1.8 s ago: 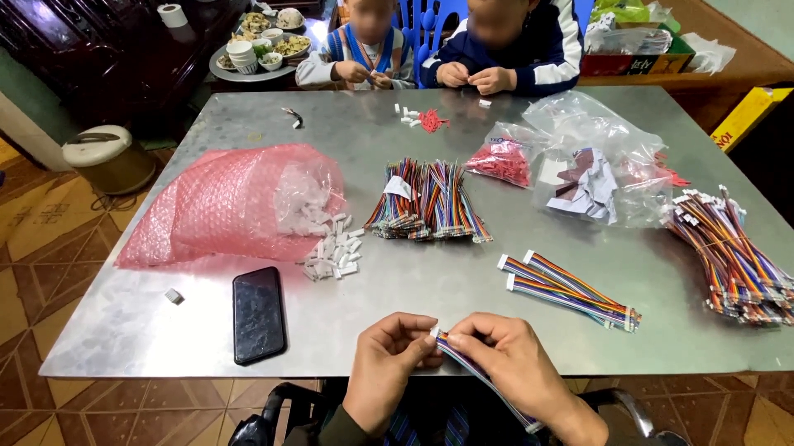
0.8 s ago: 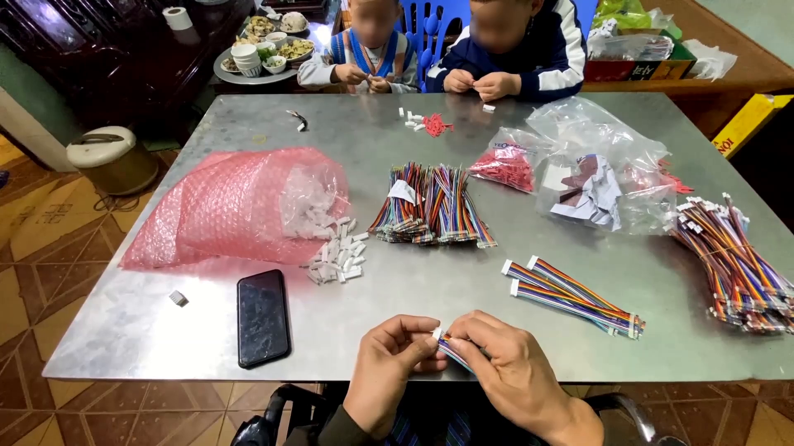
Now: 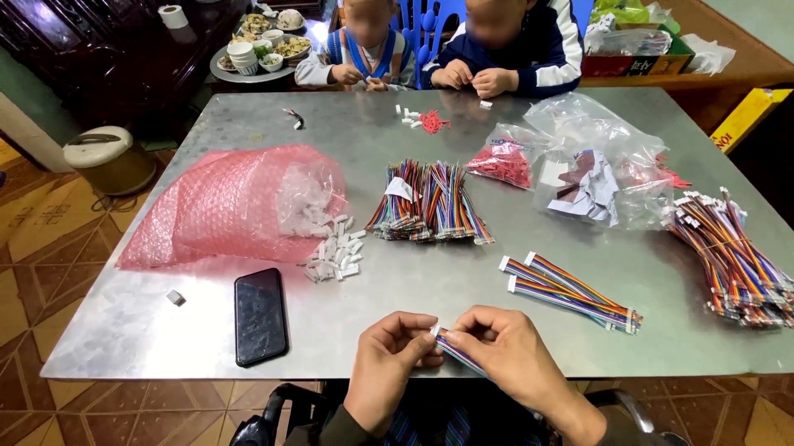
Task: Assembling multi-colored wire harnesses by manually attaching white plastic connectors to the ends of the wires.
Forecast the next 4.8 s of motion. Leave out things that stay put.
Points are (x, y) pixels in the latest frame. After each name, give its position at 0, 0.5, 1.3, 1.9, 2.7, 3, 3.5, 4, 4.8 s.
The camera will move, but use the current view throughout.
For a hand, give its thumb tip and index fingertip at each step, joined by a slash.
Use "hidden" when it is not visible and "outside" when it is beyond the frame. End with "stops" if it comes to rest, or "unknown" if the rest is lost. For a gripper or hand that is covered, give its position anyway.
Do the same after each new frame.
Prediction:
rainbow ribbon cable with white connectors: (478, 369) (478, 369) (455, 358) (470, 376) (554, 292) stops
rainbow ribbon cable with white connectors: hidden hidden hidden hidden (474, 215) (483, 231) (448, 297) (439, 310) (466, 319)
left hand: (434, 334)/(437, 325) (435, 335)/(438, 327) (431, 326)/(434, 332) (421, 319)/(420, 342) (430, 323)/(432, 322) (431, 327)/(432, 329) (451, 356)/(448, 358) (443, 354)/(436, 363) (451, 376)/(439, 380)
right hand: (447, 335)/(454, 350) (447, 336)/(449, 352) (438, 336)/(433, 347) (433, 343)/(438, 364) (483, 230)/(490, 232) (487, 245)/(482, 244) (446, 344)/(450, 352) (451, 341)/(454, 355) (439, 351)/(450, 362)

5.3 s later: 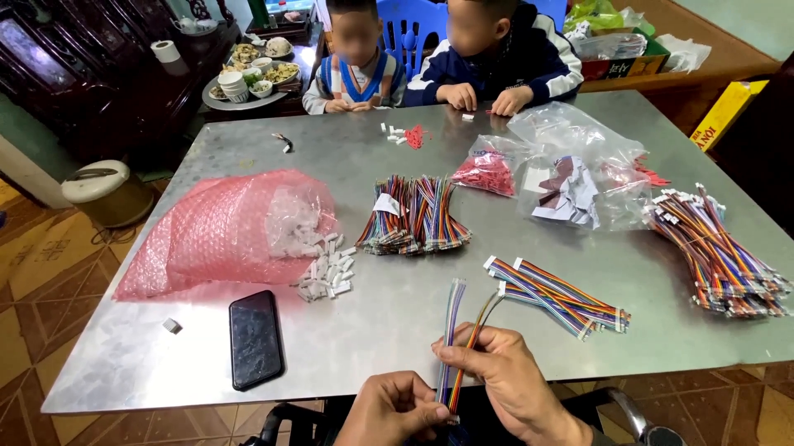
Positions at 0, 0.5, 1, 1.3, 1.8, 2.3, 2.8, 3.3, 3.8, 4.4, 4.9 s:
rainbow ribbon cable with white connectors: (455, 349) (457, 376) (462, 409) (464, 383) (484, 378) (484, 373) (470, 363) (457, 351) stops
left hand: (449, 410)/(434, 409) (449, 427)/(436, 427) (438, 361)/(428, 372) (427, 349)/(420, 363) (353, 312)/(348, 287) (376, 319)/(372, 317) (422, 345)/(421, 341) (414, 337)/(422, 325) (417, 339)/(426, 328) (420, 351)/(428, 333) (423, 355)/(430, 338)
right hand: (438, 350)/(448, 359) (444, 338)/(459, 345) (427, 378)/(445, 386) (431, 360)/(435, 373) (441, 347)/(446, 354) (441, 345)/(445, 352) (441, 345)/(443, 356) (436, 351)/(446, 366) (436, 350)/(442, 368) (440, 356)/(449, 374) (435, 357)/(450, 376)

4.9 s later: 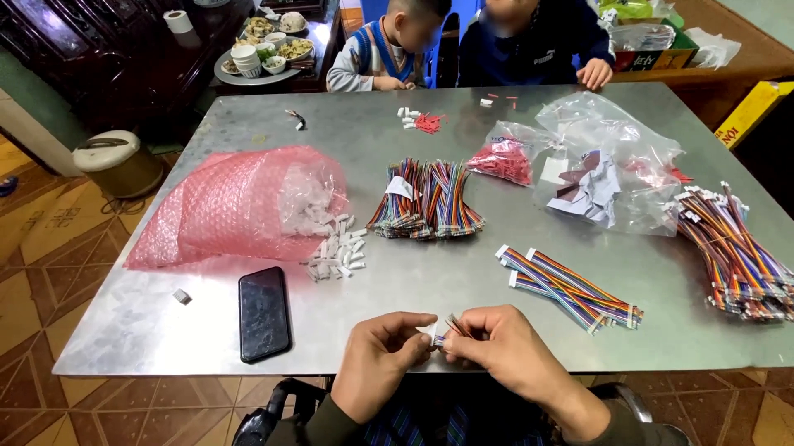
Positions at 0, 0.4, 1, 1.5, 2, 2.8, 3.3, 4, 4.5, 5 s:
rainbow ribbon cable with white connectors: (460, 336) (461, 337) (461, 338) (459, 335) (457, 333) (445, 315) (451, 317) (458, 356) (469, 402) (483, 383)
small white plastic connector: (433, 333) (433, 332) (434, 331) (437, 323) (438, 322) (438, 249) (450, 255) (439, 296) (436, 318) (433, 342)
left hand: (430, 338)/(438, 321) (429, 334)/(438, 320) (429, 331)/(436, 320) (433, 325)/(436, 339) (433, 326)/(430, 342) (454, 368)/(442, 380) (458, 376)/(443, 386) (457, 404)/(438, 400) (448, 343)/(435, 354) (434, 337)/(433, 312)
right hand: (442, 340)/(456, 360) (443, 344)/(454, 359) (439, 339)/(446, 360) (438, 332)/(450, 354) (434, 337)/(446, 355) (440, 358)/(452, 370) (447, 346)/(455, 355) (455, 318)/(465, 329) (437, 360)/(452, 371) (443, 340)/(446, 349)

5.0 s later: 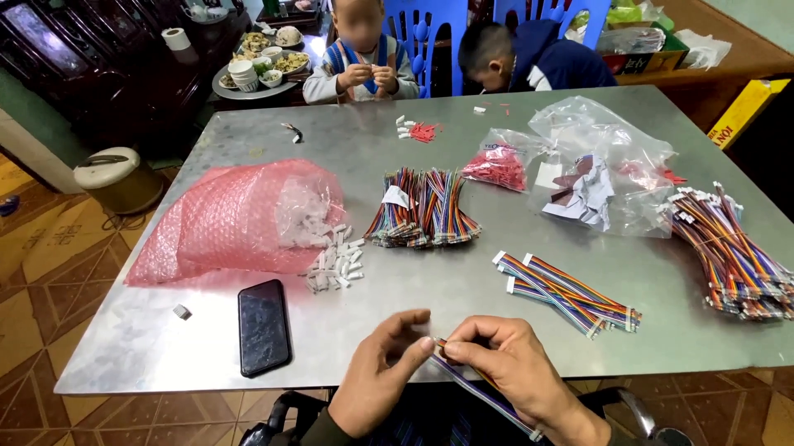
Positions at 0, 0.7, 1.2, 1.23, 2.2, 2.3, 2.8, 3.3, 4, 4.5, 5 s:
rainbow ribbon cable with white connectors: (484, 390) (480, 392) (479, 391) (480, 391) (467, 368) (465, 366) (473, 372) (475, 370) (474, 376) (481, 385) (459, 397)
small white plastic connector: (433, 351) (430, 343) (432, 344) (432, 344) (435, 339) (434, 338) (433, 337) (435, 337) (432, 337) (430, 335) (421, 339)

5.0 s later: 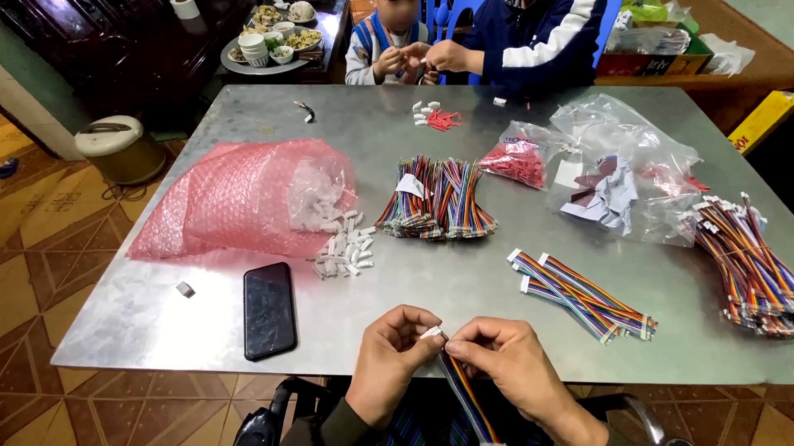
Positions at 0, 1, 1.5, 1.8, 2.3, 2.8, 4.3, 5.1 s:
rainbow ribbon cable with white connectors: (468, 394) (481, 390) (476, 371) (470, 361) (463, 359) (472, 374) (559, 293) (559, 293)
small white plastic connector: (432, 332) (441, 331) (440, 328) (440, 334) (443, 332) (439, 333) hidden (540, 236)
left hand: (444, 337)/(439, 326) (440, 336)/(442, 326) (440, 335)/(441, 325) (435, 324)/(444, 326) (440, 328)/(440, 345) (438, 326)/(432, 346) (438, 325)/(440, 325) (443, 331)/(446, 328)
right hand: (447, 345)/(450, 354) (450, 343)/(456, 353) (452, 338)/(452, 344) (450, 337)/(451, 351) (447, 337)/(446, 351) (444, 343)/(442, 351) (460, 220)/(478, 225) (465, 306)/(467, 308)

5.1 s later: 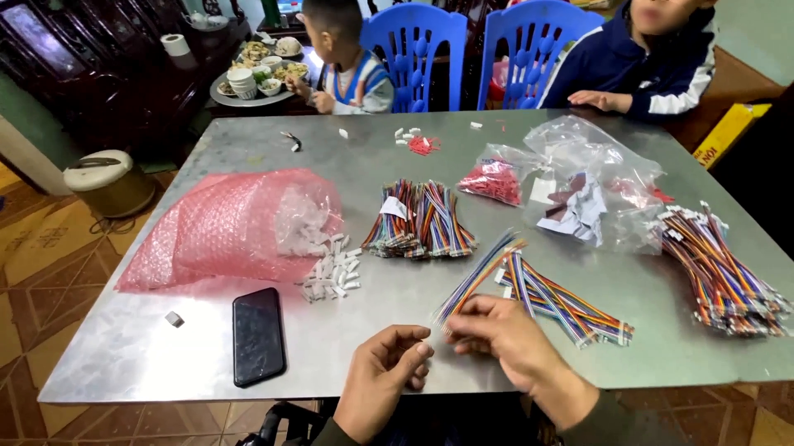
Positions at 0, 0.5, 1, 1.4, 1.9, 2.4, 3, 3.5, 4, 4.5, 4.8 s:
rainbow ribbon cable with one loose end: (478, 278) (448, 316) (440, 315) (441, 316) (441, 319) (450, 328) (456, 345) (458, 372) (462, 422) (451, 378) (465, 392)
left hand: (427, 345)/(431, 342) (432, 369)/(424, 380) (430, 362)/(424, 377) (434, 364)/(427, 374) (434, 368)/(429, 379) (440, 383)/(432, 393) (449, 406)/(439, 412) unknown
right hand: (448, 320)/(450, 322) (432, 368)/(444, 375) (429, 360)/(441, 374) (434, 357)/(435, 369) (435, 356)/(431, 354) (426, 370)/(436, 378) (442, 341)/(465, 352) (443, 333)/(465, 348) (426, 392)/(447, 398) (428, 366)/(434, 379) (430, 359)/(439, 371)

